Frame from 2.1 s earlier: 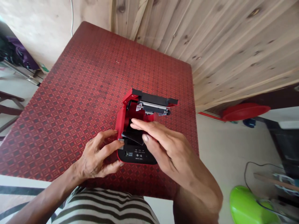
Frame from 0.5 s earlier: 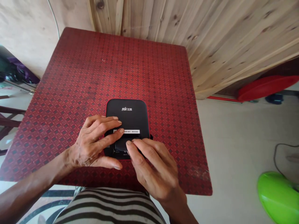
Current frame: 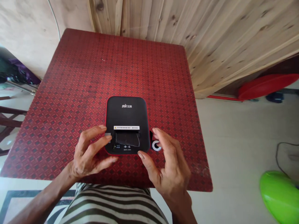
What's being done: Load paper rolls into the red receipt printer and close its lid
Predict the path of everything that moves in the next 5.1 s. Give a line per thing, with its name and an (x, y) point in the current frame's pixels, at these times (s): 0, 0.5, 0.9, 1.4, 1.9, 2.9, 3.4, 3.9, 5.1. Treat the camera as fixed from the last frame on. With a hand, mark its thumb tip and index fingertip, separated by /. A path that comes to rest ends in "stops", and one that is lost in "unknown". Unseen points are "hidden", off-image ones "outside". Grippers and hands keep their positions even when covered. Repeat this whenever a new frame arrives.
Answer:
black paper roll with white end: hidden hidden hidden hidden hidden (123, 120) (120, 119) (157, 110) (154, 111)
left hand: (117, 155)/(111, 136) (112, 151)/(109, 140) (112, 151)/(110, 140) (108, 151)/(106, 139) (110, 152)/(104, 137) (109, 151)/(105, 139) (109, 151)/(105, 138) (110, 148)/(105, 137) (111, 150)/(106, 136)
right hand: (140, 150)/(155, 129) (138, 152)/(160, 131) (136, 154)/(160, 133) (135, 153)/(159, 134) (149, 146)/(169, 128) (124, 121)/(121, 120) (124, 122)/(120, 121) (154, 113)/(157, 107) unknown

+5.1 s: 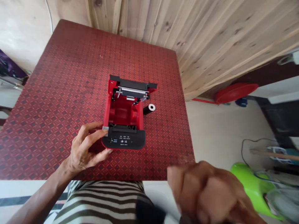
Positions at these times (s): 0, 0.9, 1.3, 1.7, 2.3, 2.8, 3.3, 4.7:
red and black receipt printer with hinged lid: (125, 116) (125, 116) (125, 116) (125, 116) (128, 115) (127, 118) (125, 119) (126, 124)
black paper roll with white end: hidden (121, 122) (118, 114) (119, 111) hidden hidden hidden hidden
left hand: (111, 145)/(106, 131) (110, 146)/(107, 133) (110, 146)/(107, 133) (98, 142)/(93, 112) (121, 143)/(122, 108) (119, 158)/(120, 121) (118, 154)/(118, 123) (111, 146)/(106, 132)

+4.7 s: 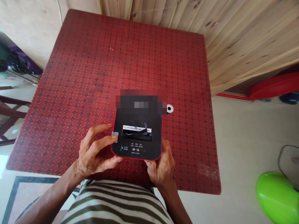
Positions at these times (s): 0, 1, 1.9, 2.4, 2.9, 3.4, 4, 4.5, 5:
red and black receipt printer with hinged lid: (137, 127) (136, 120) stops
black paper roll with white end: (169, 109) (169, 109) (169, 109) (169, 109) (169, 109) (169, 109) (169, 109) (169, 109) (152, 114)
black paper roll with white end: hidden (129, 124) (130, 118) (130, 117) (186, 136) (187, 134) (166, 138) stops
right hand: (147, 156)/(156, 134) (141, 126)/(133, 118) (131, 120)/(126, 110) (130, 118)/(131, 116) (176, 140)/(182, 131) (181, 136)/(184, 130) (164, 141)/(164, 135) (166, 116)/(170, 102) unknown

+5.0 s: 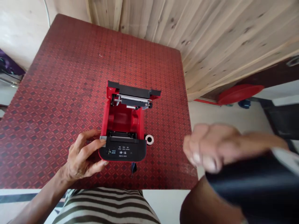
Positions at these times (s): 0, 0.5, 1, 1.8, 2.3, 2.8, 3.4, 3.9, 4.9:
red and black receipt printer with hinged lid: (125, 123) (125, 123) (125, 123) (125, 123) (124, 124) (127, 127) (125, 128) stops
black paper roll with white end: (138, 119) (119, 126) (121, 123) (118, 123) (121, 125) hidden hidden hidden hidden
left hand: (107, 157)/(104, 140) (106, 159)/(105, 143) (107, 158)/(105, 142) (105, 159)/(104, 141) (104, 103)/(108, 77) (113, 159)/(119, 127) (117, 170)/(117, 133) (107, 162)/(99, 136) (106, 158)/(103, 142)

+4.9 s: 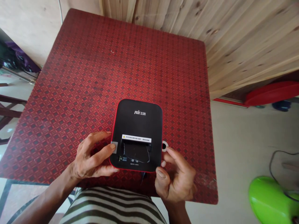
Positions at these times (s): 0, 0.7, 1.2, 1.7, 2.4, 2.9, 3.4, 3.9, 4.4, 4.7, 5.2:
red and black receipt printer with hinged lid: (138, 135) (138, 135) (136, 129) stops
black paper roll with white end: hidden hidden (133, 131) (129, 126) (191, 125) (165, 112) (165, 113) (165, 113) (165, 113) (165, 113) hidden
black paper roll with white end: (164, 146) (164, 146) (164, 146) (164, 146) (164, 146) (164, 146) (164, 146) (193, 151) (162, 149) (131, 130) (150, 180)
right hand: (157, 165)/(168, 148) (159, 166)/(169, 149) (164, 155)/(167, 150) (132, 126)/(127, 124) (179, 128)/(187, 119) (161, 114)/(164, 109) (171, 141)/(171, 128) (186, 153)/(182, 144) (154, 163)/(145, 141) (133, 137)/(130, 125) (148, 179)/(130, 160)

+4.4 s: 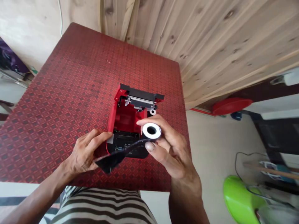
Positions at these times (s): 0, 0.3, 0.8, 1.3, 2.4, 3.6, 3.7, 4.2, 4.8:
black paper roll with white end: (151, 132) (126, 123) (143, 148) (126, 125) (126, 123) (125, 122) (126, 122) (126, 122) hidden
left hand: (112, 154)/(111, 134) (113, 153)/(111, 138) (112, 155)/(113, 135) (107, 148)/(113, 135) (113, 154)/(112, 134) (113, 153)/(114, 130) (113, 153)/(115, 130) (119, 154)/(108, 102) (118, 161)/(124, 116)
right hand: (145, 144)/(139, 126) (128, 129)/(126, 119) (141, 151)/(129, 136) (125, 130)/(125, 120) (126, 123)/(123, 123) (136, 124)/(131, 121) (145, 123)/(141, 120) (169, 124)/(166, 121) (161, 145)/(149, 121)

